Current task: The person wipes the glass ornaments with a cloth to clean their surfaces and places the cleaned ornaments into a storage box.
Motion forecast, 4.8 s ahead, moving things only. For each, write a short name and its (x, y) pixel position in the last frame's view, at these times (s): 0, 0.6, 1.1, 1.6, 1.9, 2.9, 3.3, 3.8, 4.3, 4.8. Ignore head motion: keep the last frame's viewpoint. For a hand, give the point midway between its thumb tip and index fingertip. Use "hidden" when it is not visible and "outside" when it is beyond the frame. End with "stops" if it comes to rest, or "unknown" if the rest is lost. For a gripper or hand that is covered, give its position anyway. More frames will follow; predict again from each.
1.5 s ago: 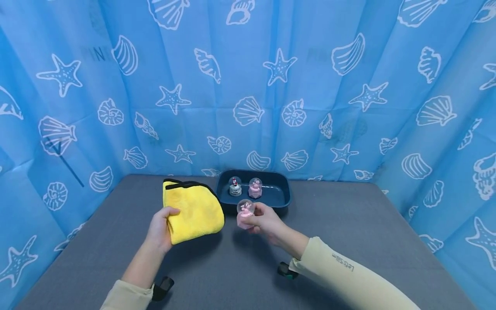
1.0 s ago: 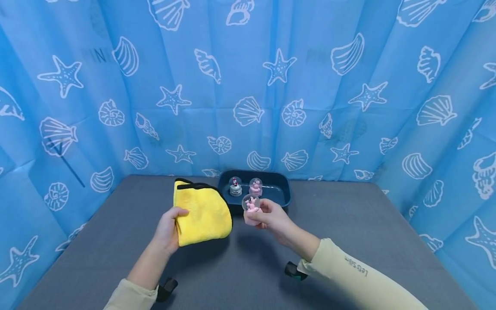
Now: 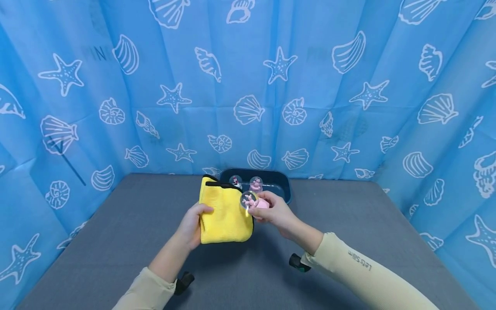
yellow cloth with black trim: (226, 212) (233, 210) (241, 215) (237, 216) (240, 210) (236, 211) (240, 210) (239, 212) (234, 210) (242, 216)
left hand: (219, 203) (231, 192) (242, 196) (239, 199) (240, 194) (236, 195) (246, 194) (241, 197) (231, 192) (243, 200)

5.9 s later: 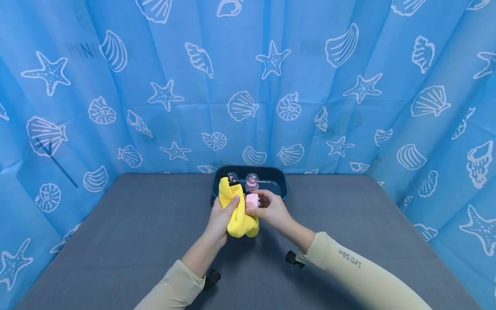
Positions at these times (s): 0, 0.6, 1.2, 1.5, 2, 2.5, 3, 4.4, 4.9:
glass globe ornament with pink base: (248, 202) (248, 201) (247, 205) (246, 207) (247, 200) (248, 198) (264, 194) (259, 196) (256, 196)
left hand: (238, 195) (229, 190) (240, 196) (236, 198) (234, 192) (239, 205) (230, 202) (230, 200) (246, 196)
right hand: (254, 202) (256, 198) (250, 203) (250, 204) (255, 196) (256, 193) (273, 185) (262, 193) (258, 196)

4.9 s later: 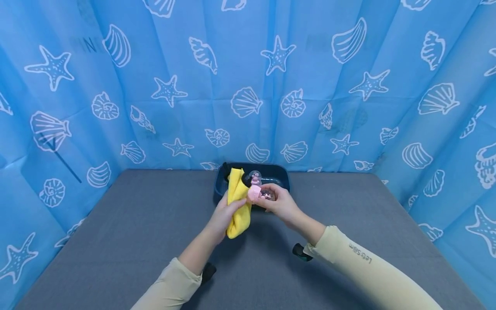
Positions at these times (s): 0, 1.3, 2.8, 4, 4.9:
glass globe ornament with pink base: (260, 194) (256, 203) (250, 207) (248, 211) (250, 207)
right hand: (261, 194) (259, 201) (253, 200) (254, 215) (254, 207)

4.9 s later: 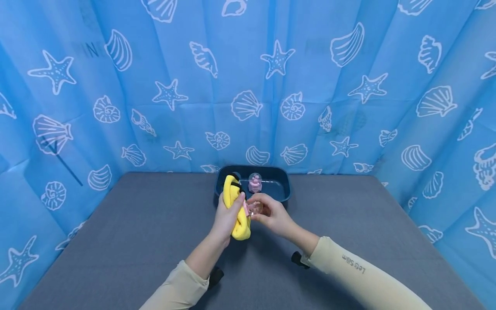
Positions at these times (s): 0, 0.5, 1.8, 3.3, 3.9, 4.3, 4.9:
yellow cloth with black trim: (237, 209) (237, 215) (238, 210) (237, 212) (237, 214) (234, 212) (208, 208)
glass globe ornament with pink base: (250, 209) (250, 216) (255, 200) (257, 198) (252, 198) (256, 193) (274, 176)
left hand: (242, 192) (242, 197) (242, 197) (241, 198) (238, 199) (232, 197) (206, 195)
right hand: (254, 209) (256, 216) (262, 199) (263, 196) (260, 195) (265, 184) (277, 163)

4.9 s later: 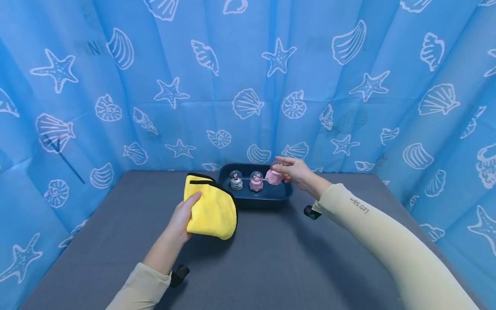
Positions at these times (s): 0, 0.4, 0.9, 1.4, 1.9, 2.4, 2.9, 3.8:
yellow cloth with black trim: (210, 207) (205, 206) (204, 206) (203, 208) (195, 207) (188, 208) (177, 218) (170, 223)
left hand: (208, 194) (201, 193) (196, 192) (196, 194) (188, 193) (179, 192) (172, 204) (159, 206)
right hand: (279, 162) (277, 168) (275, 174) (273, 177) (280, 171) (304, 175) (320, 196) (330, 205)

